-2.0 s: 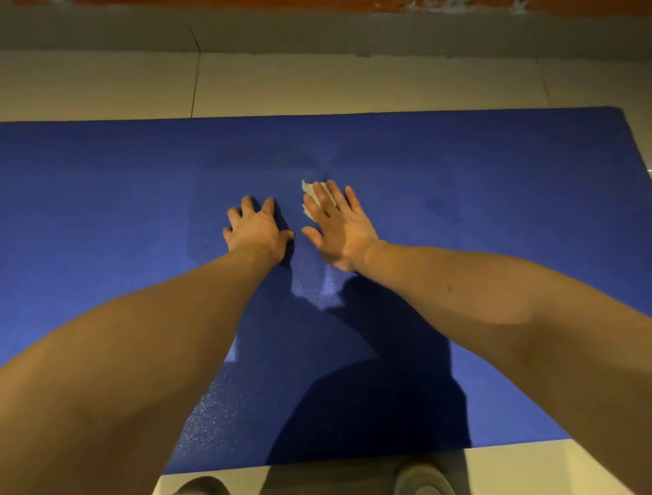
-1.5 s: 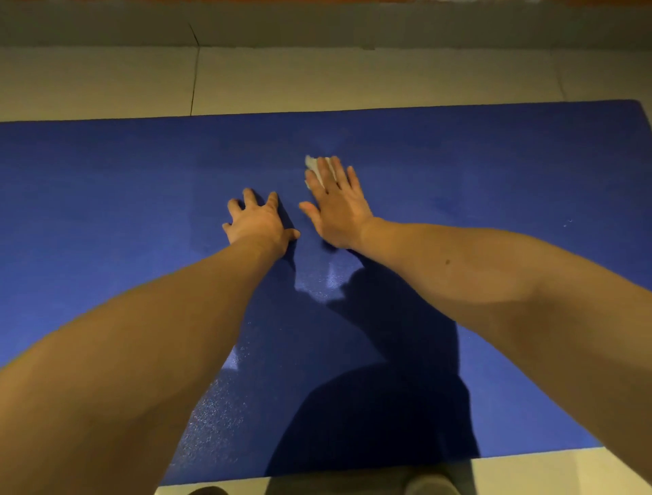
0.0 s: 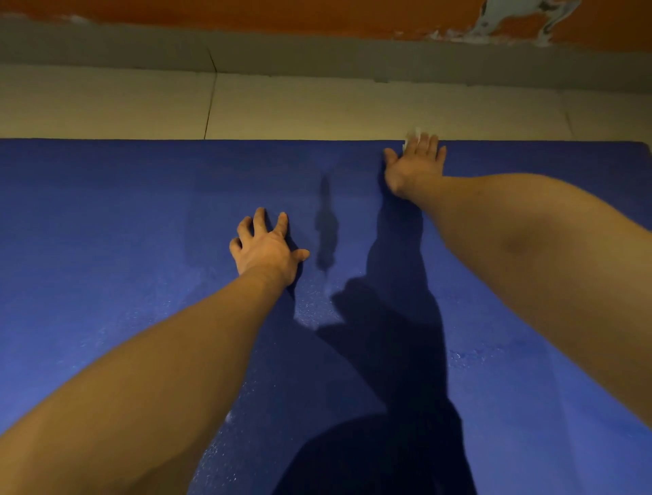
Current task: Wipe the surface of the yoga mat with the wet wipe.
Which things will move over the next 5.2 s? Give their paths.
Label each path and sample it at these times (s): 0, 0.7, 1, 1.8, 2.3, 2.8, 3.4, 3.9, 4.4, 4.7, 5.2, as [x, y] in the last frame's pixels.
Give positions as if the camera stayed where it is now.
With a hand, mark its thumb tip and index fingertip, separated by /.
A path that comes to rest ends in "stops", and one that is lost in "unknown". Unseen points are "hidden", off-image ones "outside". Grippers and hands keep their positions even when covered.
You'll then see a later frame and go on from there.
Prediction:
white wet wipe: [416, 142] [406, 156] [399, 175] [415, 205] [428, 225] [405, 250] [406, 272] [372, 299] [368, 312] [420, 301] [372, 324]
left hand: [307, 247]/[282, 210] [306, 247]/[280, 210] [307, 249]/[282, 216] [316, 286]/[290, 248] [319, 306]/[293, 266] [318, 326]/[293, 283] [316, 351]/[291, 302] [315, 356]/[291, 306] [313, 360]/[291, 308] [311, 368]/[289, 316] [309, 378]/[289, 325]
right hand: [389, 152]/[417, 136] [373, 175]/[397, 160] [378, 197]/[395, 168] [384, 223]/[414, 202] [397, 249]/[431, 223] [382, 278]/[399, 242] [381, 304]/[400, 264] [349, 337]/[360, 293] [341, 353]/[354, 307] [387, 329]/[415, 293] [351, 367]/[359, 319]

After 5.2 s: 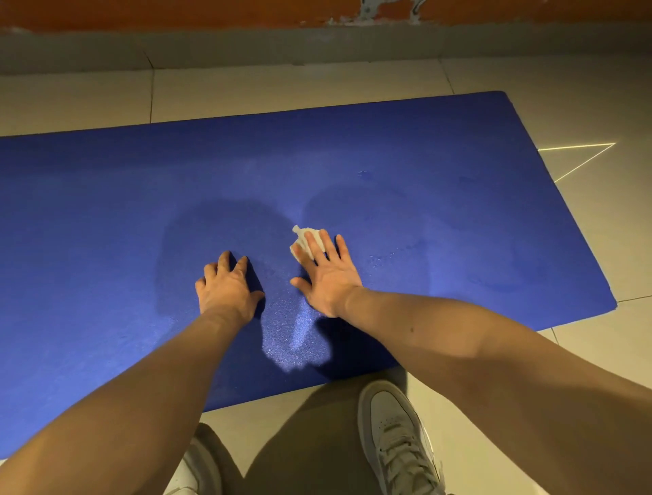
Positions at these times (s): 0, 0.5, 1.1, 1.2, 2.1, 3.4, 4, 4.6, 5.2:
white wet wipe: [308, 243] [306, 254] [311, 270] [315, 271] [364, 277] [344, 319] [347, 327] [376, 325] [378, 317]
left hand: [263, 290]/[241, 254] [262, 303]/[242, 264] [263, 311]/[243, 273] [264, 313]/[245, 274] [282, 330]/[262, 293] [298, 349]/[281, 310] [310, 355]/[293, 315] [315, 358]/[299, 313] [314, 356]/[298, 312]
right hand: [295, 276]/[298, 242] [285, 290]/[293, 255] [292, 308]/[301, 270] [301, 307]/[306, 268] [329, 305]/[355, 272] [325, 365]/[334, 318] [339, 373]/[341, 329] [364, 375]/[368, 342] [361, 359]/[369, 317]

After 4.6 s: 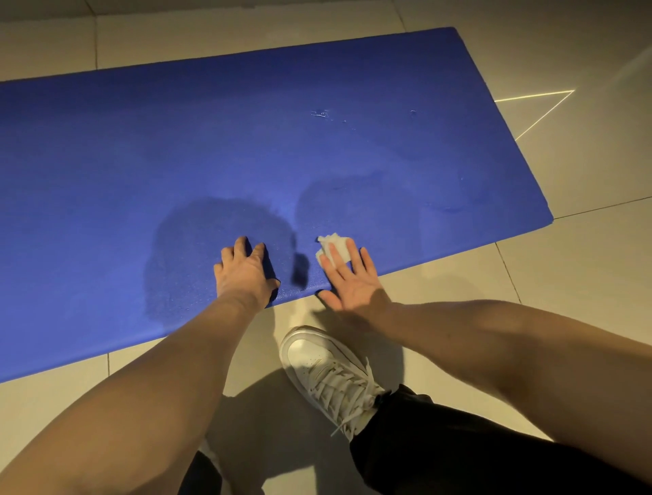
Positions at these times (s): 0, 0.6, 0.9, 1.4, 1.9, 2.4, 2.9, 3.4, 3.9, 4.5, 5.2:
white wet wipe: [334, 250] [333, 239] [344, 223] [316, 222] [294, 215] [300, 193] [328, 159] [330, 139] [303, 133] [298, 129] [272, 165]
left hand: [277, 279]/[259, 242] [276, 278]/[258, 240] [274, 276]/[256, 238] [275, 267]/[256, 230] [269, 253]/[248, 220] [269, 232]/[248, 202] [265, 219]/[247, 191] [260, 203]/[242, 175] [256, 196]/[237, 170] [254, 191]/[233, 163] [267, 168]/[251, 152]
right hand: [323, 293]/[329, 267] [318, 275]/[326, 241] [337, 256]/[339, 223] [309, 254]/[307, 221] [290, 250]/[286, 213] [288, 224]/[294, 193] [304, 187]/[322, 159] [309, 165]/[329, 137] [296, 160]/[298, 131] [293, 154]/[292, 128] [283, 161]/[277, 143]

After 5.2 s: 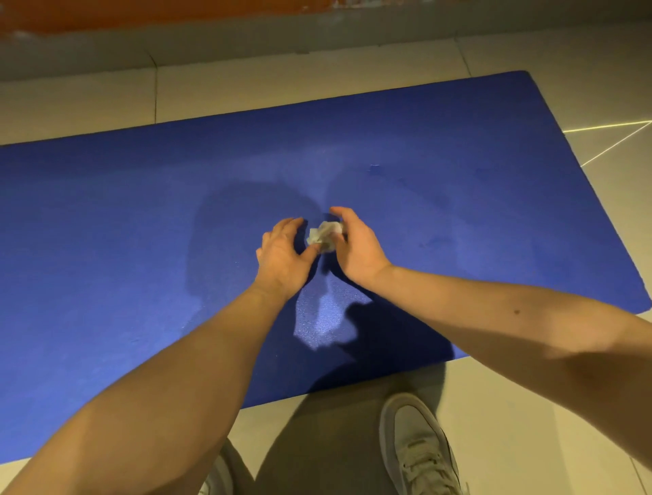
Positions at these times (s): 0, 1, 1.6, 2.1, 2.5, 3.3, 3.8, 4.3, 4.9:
white wet wipe: [325, 236] [327, 250] [337, 195] [319, 195] [363, 160] [309, 183] [335, 156] [324, 139] [290, 132]
left hand: [321, 242]/[304, 220] [326, 248]/[323, 239] [319, 231]/[324, 223] [304, 216]/[280, 189] [303, 217]/[280, 187] [294, 208]/[263, 174] [292, 208]/[262, 175] [282, 193]/[248, 164] [282, 194]/[249, 164]
right hand: [338, 232]/[331, 211] [350, 246]/[340, 243] [337, 186]/[343, 217] [302, 227]/[305, 194] [353, 180]/[373, 156] [303, 212]/[308, 178] [318, 184]/[335, 152] [306, 165]/[324, 136] [281, 161]/[292, 132]

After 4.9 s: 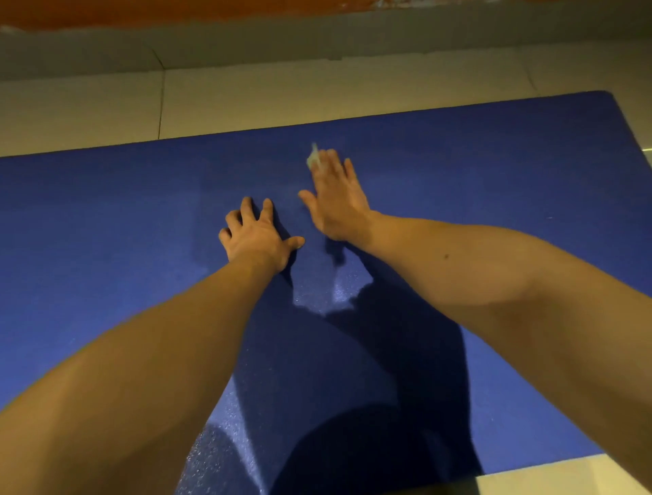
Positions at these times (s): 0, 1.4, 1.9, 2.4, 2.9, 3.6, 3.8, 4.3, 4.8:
white wet wipe: [317, 159] [308, 133] [419, 118] [433, 132] [375, 176] [408, 202] [459, 197] [426, 230] [377, 284]
left hand: [302, 235]/[265, 196] [300, 222]/[265, 188] [298, 222]/[263, 188] [298, 223]/[263, 189] [309, 247]/[278, 212] [332, 291]/[307, 248] [335, 302]/[310, 258] [345, 320]/[320, 273] [346, 338]/[323, 290]
right hand: [304, 194]/[319, 158] [296, 162]/[307, 132] [392, 132]/[421, 113] [412, 158]/[437, 132] [366, 209]/[378, 170] [395, 235]/[411, 197] [430, 222]/[461, 197] [410, 265]/[426, 225] [369, 325]/[379, 278]

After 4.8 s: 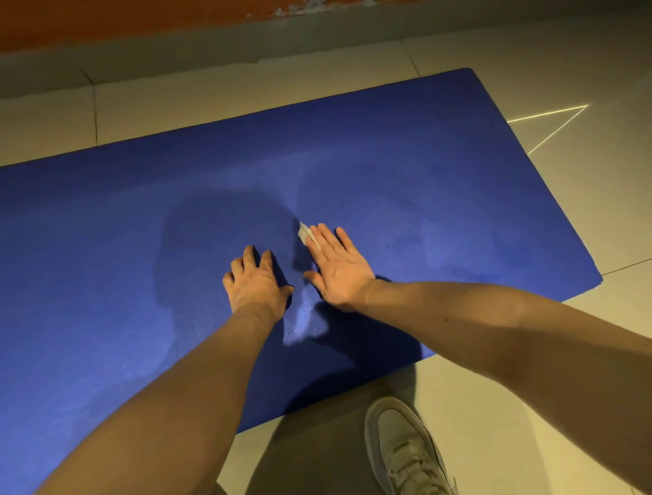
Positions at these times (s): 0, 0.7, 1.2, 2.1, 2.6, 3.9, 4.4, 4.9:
white wet wipe: [309, 236] [325, 247] [325, 267] [400, 261] [385, 296] [390, 364] [341, 391] [420, 348]
left hand: [290, 284]/[265, 249] [295, 301]/[271, 265] [299, 312]/[275, 275] [319, 344]/[295, 307] [324, 350]/[299, 315] [319, 358]/[301, 319] [305, 360]/[288, 322] [335, 352]/[316, 317]
right hand: [308, 270]/[310, 232] [325, 284]/[329, 245] [320, 306]/[328, 265] [389, 297]/[399, 259] [387, 335]/[385, 294] [416, 378]/[386, 358] [368, 399]/[336, 385] [441, 368]/[417, 340]

